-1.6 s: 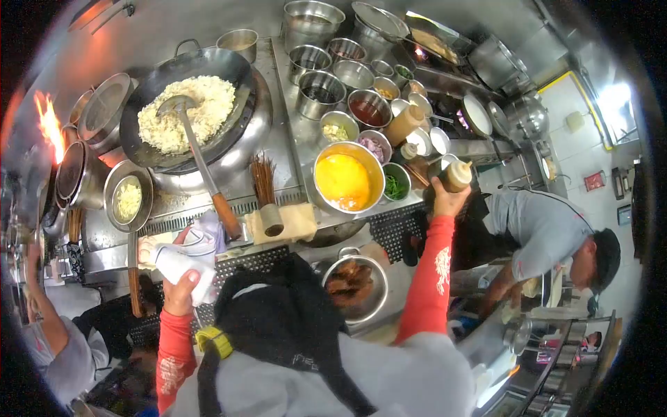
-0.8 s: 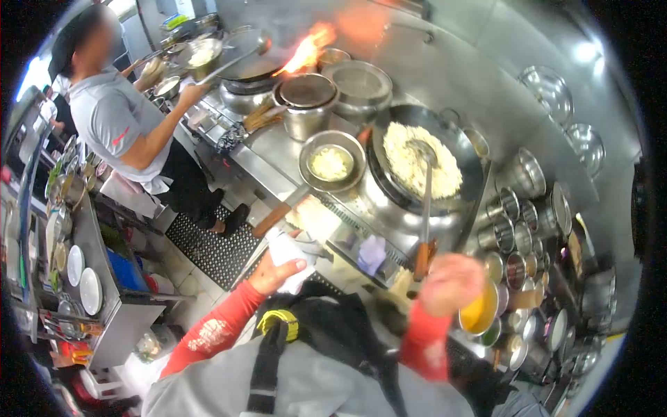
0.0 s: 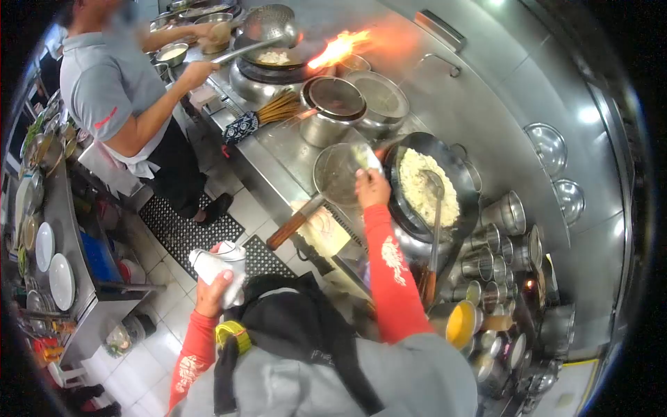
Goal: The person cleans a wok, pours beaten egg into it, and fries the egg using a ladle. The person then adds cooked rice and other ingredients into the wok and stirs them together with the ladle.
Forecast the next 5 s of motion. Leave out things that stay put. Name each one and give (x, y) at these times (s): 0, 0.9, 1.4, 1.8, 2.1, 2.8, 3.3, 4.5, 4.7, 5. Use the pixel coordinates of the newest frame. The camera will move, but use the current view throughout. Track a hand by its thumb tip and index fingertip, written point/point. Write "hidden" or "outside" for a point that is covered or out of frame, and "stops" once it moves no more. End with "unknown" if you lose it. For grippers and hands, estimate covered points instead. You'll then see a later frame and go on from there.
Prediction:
steel ladle with wooden handle: (436, 231) (436, 231) (436, 231) (436, 231) (436, 231) (436, 231) (436, 231) (452, 213) (439, 207) (457, 238)
folded white cloth: (220, 268) (206, 319) (105, 340) (146, 389) (121, 366) (199, 267) (353, 304) (415, 214) stops
small steel bowl: (365, 160) (388, 93) (40, 281) (17, 272) hidden hidden hidden hidden hidden hidden
left hand: (229, 273)/(224, 246) (216, 319)/(213, 301) (105, 337)/(103, 326) (139, 382)/(139, 380) (116, 360)/(117, 356) (205, 279)/(204, 247) (366, 316)/(352, 282) (427, 213)/(425, 216) stops
right hand: (362, 173)/(365, 178) (404, 165)/(384, 151) (59, 281)/(56, 270) (24, 276)/(24, 272) (37, 288)/(38, 288) (337, 301)/(341, 304) (342, 290)/(340, 299) (445, 234)/(452, 225) (438, 252)/(447, 233) (457, 306)/(466, 286)

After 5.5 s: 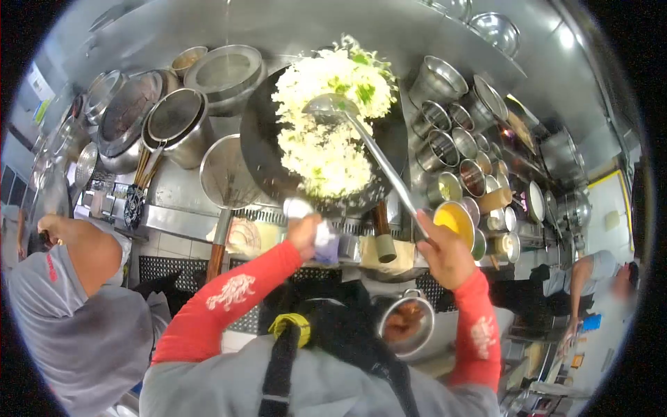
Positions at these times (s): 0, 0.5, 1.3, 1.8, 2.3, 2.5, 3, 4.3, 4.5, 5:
black wok: (323, 141) (327, 124) (329, 118) (328, 118) (326, 117) (323, 117) (330, 119) (323, 149) (326, 130) (330, 115)
steel ladle with wooden handle: (377, 158) (372, 168) (377, 67) (375, 86) (365, 77) (344, 81) (379, 73) (381, 79) (350, 97) (335, 85)
folded white cloth: (307, 220) (308, 207) (312, 166) (311, 165) (309, 166) (310, 165) (310, 164) (299, 228) (301, 192) (305, 162)
left hand: (318, 202)/(324, 204) (319, 198)/(319, 195) (318, 162)/(322, 166) (321, 158)/(325, 162) (318, 160)/(323, 164) (320, 164)/(325, 168) (320, 154)/(321, 155) (312, 215)/(315, 215) (315, 189)/(319, 191) (313, 157)/(317, 162)
right hand: (425, 245)/(423, 213) (420, 246)/(417, 217) (413, 11)/(415, 22) (410, 14)/(407, 19) (357, 20)/(361, 24) (337, 30)/(341, 34) (397, 22)/(396, 19) outside (393, 20)/(391, 21) (367, 11)/(363, 11)

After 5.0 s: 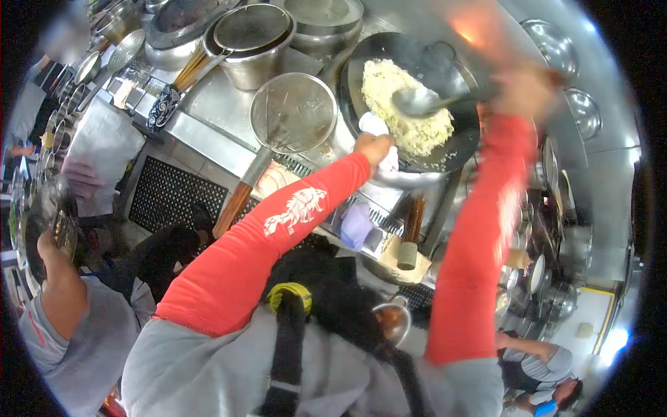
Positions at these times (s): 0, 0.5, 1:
steel ladle with wooden handle: (469, 94) (487, 65) (479, 101)
right hand: (540, 54)/(535, 50) (500, 23)/(498, 10) (526, 58)/(526, 69)

